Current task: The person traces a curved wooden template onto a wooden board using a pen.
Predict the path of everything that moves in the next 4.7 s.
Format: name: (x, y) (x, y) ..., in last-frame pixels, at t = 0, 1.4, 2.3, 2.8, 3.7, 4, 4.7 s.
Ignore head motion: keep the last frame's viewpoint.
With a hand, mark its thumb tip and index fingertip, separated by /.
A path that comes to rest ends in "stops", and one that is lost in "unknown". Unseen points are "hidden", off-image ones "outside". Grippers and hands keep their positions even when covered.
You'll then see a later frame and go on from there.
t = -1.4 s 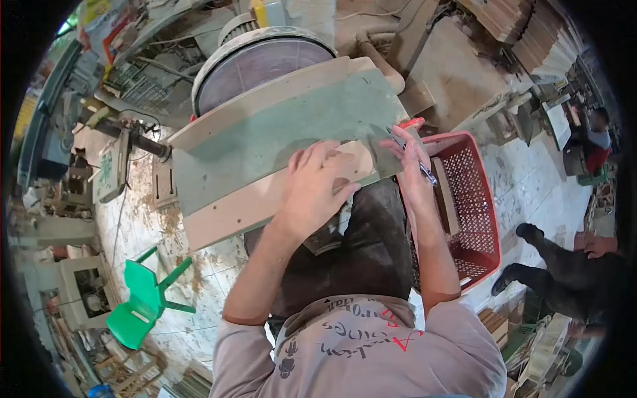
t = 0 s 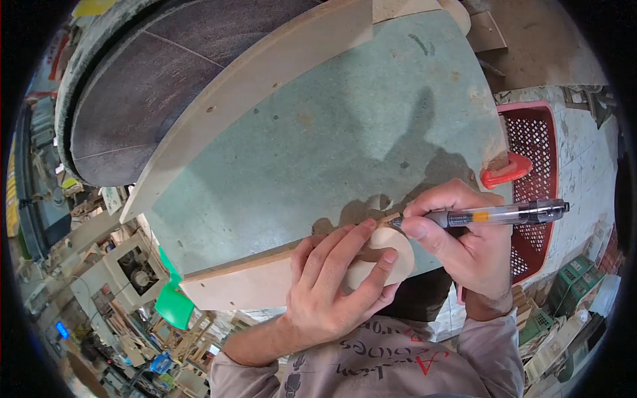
clear ballpoint pen: (480, 215) (486, 218) (493, 228) (493, 276) (462, 306) (453, 314) (460, 320)
wooden template with rounded end: (294, 279) (293, 278) (299, 277) (304, 275) stops
left hand: (385, 278)/(392, 253) (384, 277)/(389, 254) (380, 278)/(392, 252) (377, 275)/(394, 252) (380, 275)/(390, 251) (380, 274)/(388, 253) (372, 273)/(386, 252)
right hand: (404, 231)/(416, 214) (406, 225)/(418, 222) (422, 234)/(436, 234) (442, 269)/(451, 252) (418, 281)/(438, 269) (417, 284)/(435, 275) (418, 294)/(434, 289)

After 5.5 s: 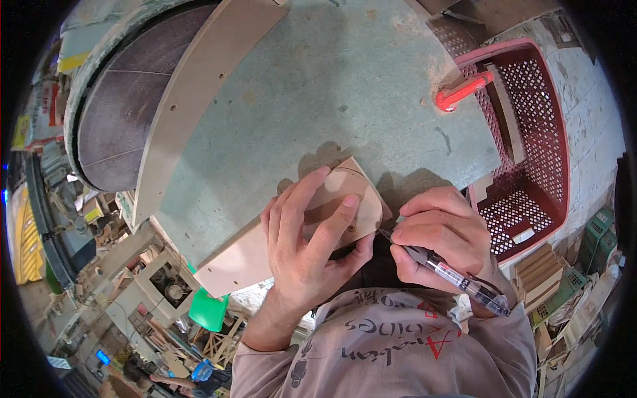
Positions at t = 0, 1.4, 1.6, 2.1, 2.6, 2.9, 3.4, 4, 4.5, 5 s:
clear ballpoint pen: (447, 272) (464, 228) (481, 223) (464, 242) (490, 214) (508, 242) (501, 301) (487, 320) (469, 334) (446, 339)
wooden template with rounded end: (279, 242) (278, 241) (278, 241) (279, 241) (277, 237) (284, 223) (240, 187) (224, 178) (236, 195) (236, 195)
rectangular wooden board: (274, 237) (274, 237) (274, 237) (274, 237) (274, 237) (274, 237) (274, 237) (274, 237) (278, 250) (231, 242)
left hand: (357, 232)/(352, 201) (356, 230)/(350, 203) (356, 230)/(351, 202) (359, 232)/(357, 199) (356, 235)/(350, 201) (315, 263)/(294, 230) (261, 261)/(233, 232) (254, 237)/(219, 207) (302, 286)/(255, 254) (278, 302)/(187, 291)
right hand: (396, 249)/(398, 237) (393, 211)/(405, 196) (411, 211)/(423, 195) (395, 232)/(405, 220) (436, 193)/(430, 172) (476, 221)/(471, 199) (477, 283)/(477, 262) (462, 307)/(462, 287) (443, 321)/(441, 303) (422, 324)/(414, 307)

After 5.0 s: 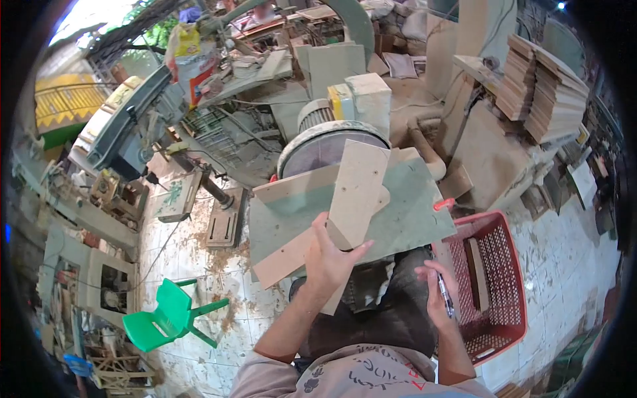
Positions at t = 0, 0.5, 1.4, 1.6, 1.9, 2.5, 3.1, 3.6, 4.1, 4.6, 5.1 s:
clear ballpoint pen: (444, 293) (428, 300) (404, 321) (461, 311) (539, 339) (507, 312) hidden hidden hidden hidden (467, 267)
rectangular wooden board: (349, 219) (356, 219) (346, 222) (407, 201) (528, 253) (490, 275) (482, 273) stops
rectangular wooden board: (318, 179) (318, 179) (318, 179) (318, 179) (318, 179) (318, 179) (318, 179) (318, 179) (325, 176) (325, 176) (334, 182)
left hand: (366, 244)/(326, 214) (380, 247)/(331, 216) (369, 239)/(333, 205) (407, 271)/(390, 213) (399, 252)/(403, 230) (398, 242)/(400, 231) (400, 238)/(398, 234) (402, 241)/(402, 233) (354, 191)/(354, 177) (316, 185)/(311, 181) (306, 217)/(312, 215)
right hand: (431, 272)/(426, 262) (414, 280)/(410, 273) (390, 307)/(394, 297) (449, 295)/(457, 286) (533, 319)/(532, 315) (503, 303)/(500, 303) (493, 303)/(493, 303) (505, 303)/(503, 305) (487, 304)/(482, 311) (497, 280)/(491, 281) (458, 245)/(453, 243)

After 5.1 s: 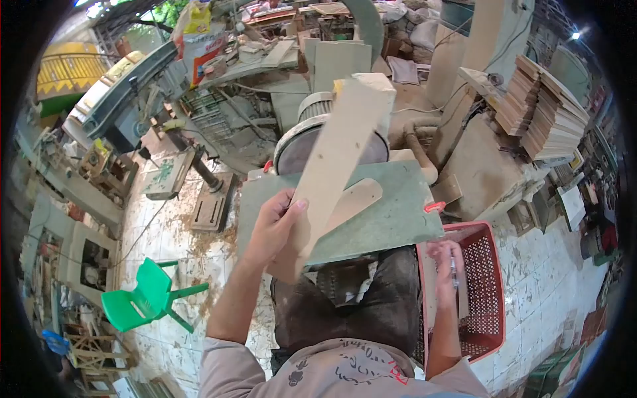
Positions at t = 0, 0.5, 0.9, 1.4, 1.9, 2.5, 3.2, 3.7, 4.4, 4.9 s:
clear ballpoint pen: (454, 270) (429, 284) (485, 261) (428, 226) (412, 228) stops
rectangular wooden board: (328, 174) (329, 216) (381, 252) (343, 255) (333, 254) (328, 254) (327, 254) (333, 250) (331, 252) (327, 252)
left hand: (303, 202)/(308, 201) (330, 225)/(329, 216) (289, 262)/(295, 252) (263, 289)/(255, 278) stops
right hand: (446, 247)/(441, 245) (413, 263)/(406, 254) (470, 238)/(467, 233) (409, 210)/(411, 207) (397, 215)/(402, 207) (392, 214)/(396, 204) stops

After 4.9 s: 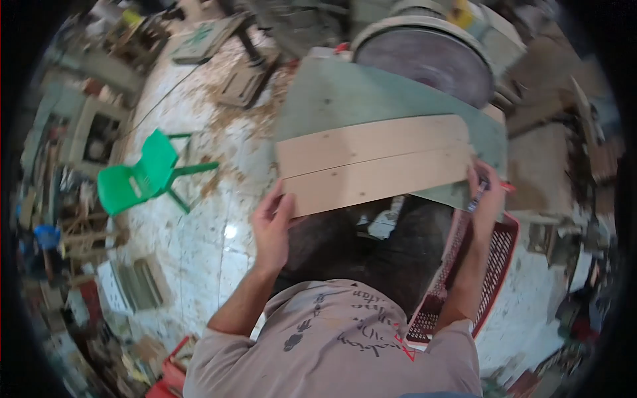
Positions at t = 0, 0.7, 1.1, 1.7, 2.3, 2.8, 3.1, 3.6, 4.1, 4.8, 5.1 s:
clear ballpoint pen: (479, 193) (476, 195) (484, 161) (500, 176) (519, 176) (521, 182) (509, 182) (514, 174) (494, 188) (491, 187) (491, 194)
wooden template with rounded end: (376, 140) (376, 140) (381, 120) (382, 127) (400, 112) (397, 116) (388, 131) (383, 123) (381, 152) stops
rectangular wooden board: (380, 176) (383, 163) stops
left hand: (289, 196)/(285, 179) (285, 174)/(277, 153) (277, 154)/(270, 134) (261, 145)/(267, 129) (259, 130)/(268, 107) (264, 132)/(271, 110) (267, 144)/(273, 127) (255, 138)/(260, 122) (270, 172)/(275, 158) (275, 171)/(280, 158) (273, 153)/(273, 138)
right hand: (470, 171)/(475, 162) (470, 171)/(477, 163) (478, 142)/(482, 137) (493, 154)/(490, 148) (506, 153)/(512, 146) (507, 153)/(509, 144) (498, 156)/(502, 150) (500, 147)/(500, 141) (478, 162)/(480, 155) (478, 163)/(481, 156) (478, 170)/(481, 163)

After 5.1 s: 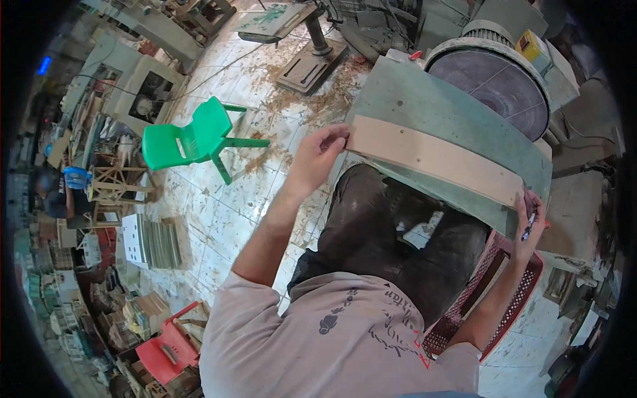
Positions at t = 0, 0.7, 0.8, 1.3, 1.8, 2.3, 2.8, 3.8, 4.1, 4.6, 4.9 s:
clear ballpoint pen: (530, 225) (529, 226) (529, 225) (528, 228) (525, 227) (520, 204) (515, 194) (515, 205) (529, 208) stops
wooden template with rounded end: (441, 159) (441, 159) (445, 161) (457, 166) (452, 163) (458, 166) (453, 164) (441, 158) stops
left hand: (343, 140)/(343, 126) (353, 158)/(371, 115) (352, 155)/(366, 109) (348, 132)/(342, 109) (347, 131)/(347, 117) (361, 152)/(376, 121) (360, 156)/(376, 131) (361, 155)/(373, 128) (347, 130)/(351, 125) (351, 132)/(354, 128) (356, 146)/(355, 107)
right hand: (522, 199)/(526, 193) (522, 199)/(526, 192) (522, 200)/(527, 191) (530, 203)/(529, 199) (522, 200)/(526, 197) (506, 203)/(520, 171) (505, 206)/(506, 176) (507, 210)/(511, 179) (522, 193)/(526, 189) stops

